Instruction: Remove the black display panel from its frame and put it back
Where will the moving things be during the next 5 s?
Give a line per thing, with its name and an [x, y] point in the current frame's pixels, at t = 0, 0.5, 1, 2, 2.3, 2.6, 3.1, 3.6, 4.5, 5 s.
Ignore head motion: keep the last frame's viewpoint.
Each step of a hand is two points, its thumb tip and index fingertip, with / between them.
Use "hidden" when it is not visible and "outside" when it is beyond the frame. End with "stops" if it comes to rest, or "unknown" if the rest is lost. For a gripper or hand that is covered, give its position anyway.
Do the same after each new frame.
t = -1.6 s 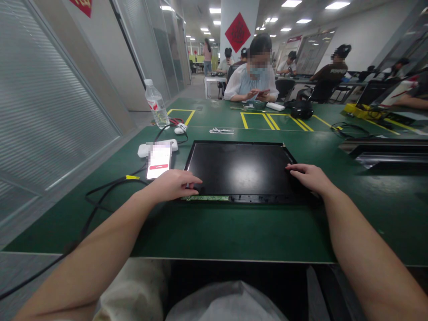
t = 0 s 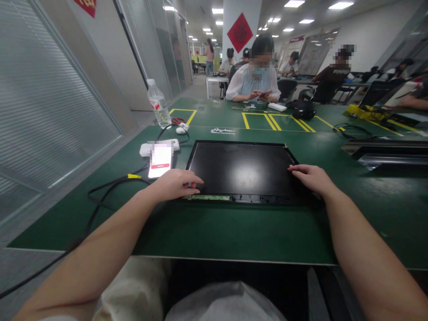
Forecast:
left hand: [198, 190]/[201, 187] [188, 170]/[192, 163] [188, 175]/[194, 163] [191, 166]/[186, 157] [195, 166]/[189, 157] [197, 167]/[196, 159] [197, 168]/[197, 160] [199, 172]/[198, 161] stops

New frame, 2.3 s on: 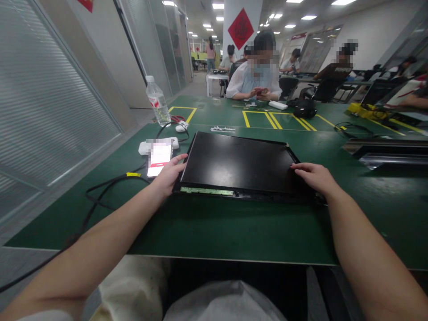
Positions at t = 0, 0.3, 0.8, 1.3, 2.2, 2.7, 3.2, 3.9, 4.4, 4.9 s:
black display panel: [243, 163] [243, 162] [243, 163] [243, 163] [243, 164] [243, 164] [243, 161] [248, 147] [255, 150] [256, 150]
left hand: [194, 165]/[188, 156] [196, 165]/[195, 158] [196, 167]/[197, 159] [198, 170]/[197, 159] [199, 172]/[197, 161] [200, 171]/[197, 162] [199, 165]/[199, 154] [193, 164]/[192, 147] [191, 160]/[194, 150] [183, 159]/[195, 147]
right hand: [295, 171]/[290, 169] [294, 171]/[290, 169] [294, 171]/[290, 169] [294, 171]/[289, 169] [293, 171]/[289, 169] [294, 171]/[289, 169] [295, 169]/[292, 168] [308, 159]/[309, 158] [323, 157]/[317, 158] [325, 156]/[319, 156]

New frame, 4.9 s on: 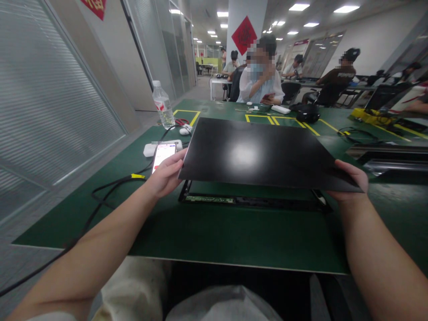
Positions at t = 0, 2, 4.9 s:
black display panel: [259, 153] [341, 159] [253, 158]
left hand: [189, 162]/[200, 150] [210, 208]/[219, 198] [187, 159]/[194, 149]
right hand: [329, 161]/[323, 161] [346, 171]/[360, 171] unknown

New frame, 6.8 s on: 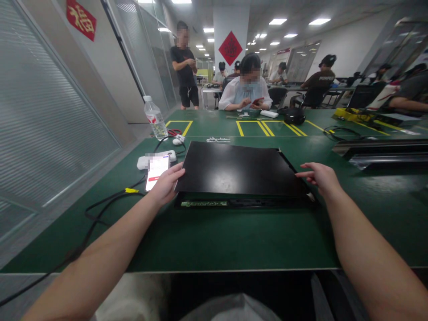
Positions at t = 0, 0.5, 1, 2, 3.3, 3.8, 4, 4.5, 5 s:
left hand: [189, 172]/[192, 160] [192, 173]/[194, 162] [192, 173]/[194, 161] [191, 173]/[194, 163] [193, 179]/[194, 166] stops
right hand: [302, 165]/[302, 166] [301, 166]/[301, 168] [297, 169]/[298, 171] stops

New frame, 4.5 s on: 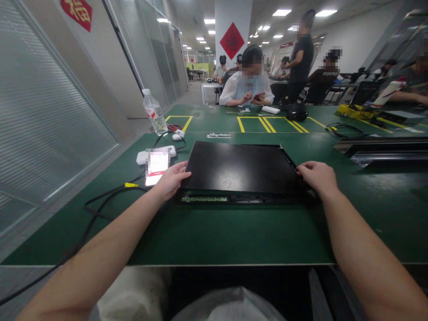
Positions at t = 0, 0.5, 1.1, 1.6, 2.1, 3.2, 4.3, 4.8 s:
left hand: [193, 176]/[192, 163] [193, 176]/[193, 163] [193, 176]/[193, 163] [194, 176]/[197, 162] [192, 173]/[193, 162] [196, 177]/[193, 171] [195, 179]/[194, 170] [192, 185]/[192, 172]

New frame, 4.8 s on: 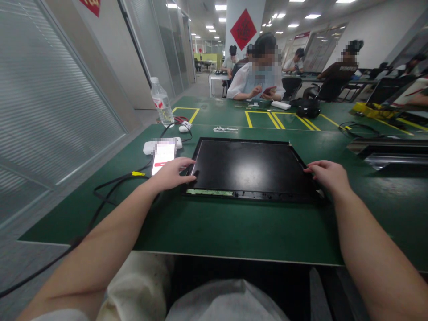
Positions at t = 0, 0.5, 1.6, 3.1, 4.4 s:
left hand: [198, 177]/[198, 165] [197, 187]/[200, 174] [197, 186]/[200, 172] [198, 180]/[201, 169] [192, 173]/[194, 169]

